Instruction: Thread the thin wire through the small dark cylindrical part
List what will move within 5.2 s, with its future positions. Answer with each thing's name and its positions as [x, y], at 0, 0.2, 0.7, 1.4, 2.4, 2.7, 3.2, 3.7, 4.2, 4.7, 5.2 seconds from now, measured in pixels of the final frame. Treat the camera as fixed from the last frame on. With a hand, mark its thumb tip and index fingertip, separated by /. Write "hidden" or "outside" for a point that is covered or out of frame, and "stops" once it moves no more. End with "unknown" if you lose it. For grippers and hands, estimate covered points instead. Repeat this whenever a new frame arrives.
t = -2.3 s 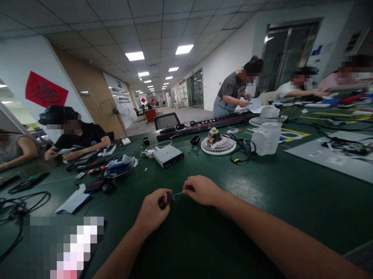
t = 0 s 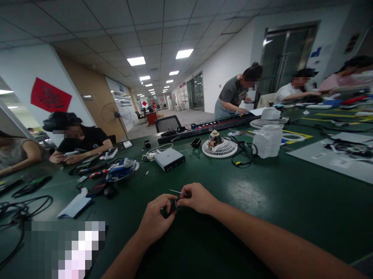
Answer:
small round metal cap: [177, 204] [176, 202] [174, 199] stops
right hand: [177, 204]/[181, 201] [176, 203]/[179, 199] [178, 194]/[177, 193] [185, 195]/[183, 195] [186, 195]/[186, 196] [185, 197]/[185, 197] stops

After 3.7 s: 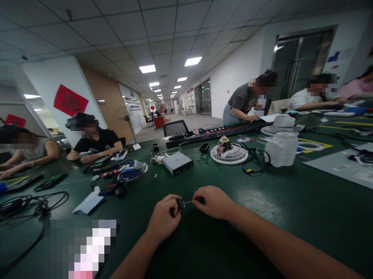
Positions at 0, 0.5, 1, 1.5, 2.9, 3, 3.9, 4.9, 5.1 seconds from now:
thin metal pick with dark handle: [195, 201] [194, 199] [194, 202] [194, 201] [196, 192] [195, 192] [193, 196] [195, 203] [195, 200]
right hand: [195, 202]/[195, 203] [194, 201]/[194, 202] [193, 203]/[193, 204] [194, 204]/[194, 205] [194, 204]/[192, 203] [191, 204]/[189, 202] [194, 200]/[192, 195] [196, 205]/[194, 206] [196, 202]/[194, 203]

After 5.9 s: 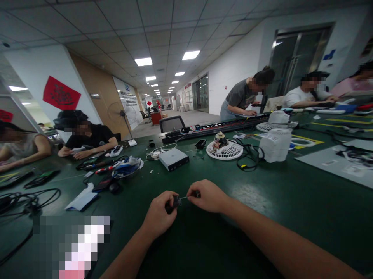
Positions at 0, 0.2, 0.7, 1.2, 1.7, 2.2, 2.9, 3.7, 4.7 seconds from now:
small round metal cap: [179, 201] [181, 201] [184, 207] [185, 207] [180, 199] [181, 206] [176, 199] [181, 202] [192, 199]
right hand: [191, 199]/[189, 200] [192, 201]/[189, 202] [191, 202]/[189, 203] [185, 203]/[187, 197] [183, 200]/[180, 198] [182, 206]/[186, 203] [189, 198]/[185, 197] [191, 198]/[189, 199] [191, 200]/[189, 196]

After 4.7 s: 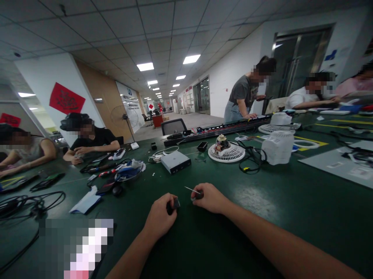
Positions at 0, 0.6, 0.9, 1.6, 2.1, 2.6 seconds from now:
thin metal pick with dark handle: [195, 191] [192, 193] [190, 199] [192, 196] [192, 203] [188, 205]
small round metal cap: [194, 202] [184, 206] [182, 207] [178, 203] [188, 211] [187, 215]
left hand: [174, 210]/[173, 209] [180, 214]/[176, 215] [179, 213]/[175, 215] [174, 208]/[170, 209] [177, 211]/[174, 212] [172, 205]/[169, 207]
right hand: [193, 202]/[191, 198] [187, 206]/[188, 204] [184, 206]/[188, 205] [194, 198]/[190, 197] [194, 205]/[190, 204] [186, 220]/[189, 212]

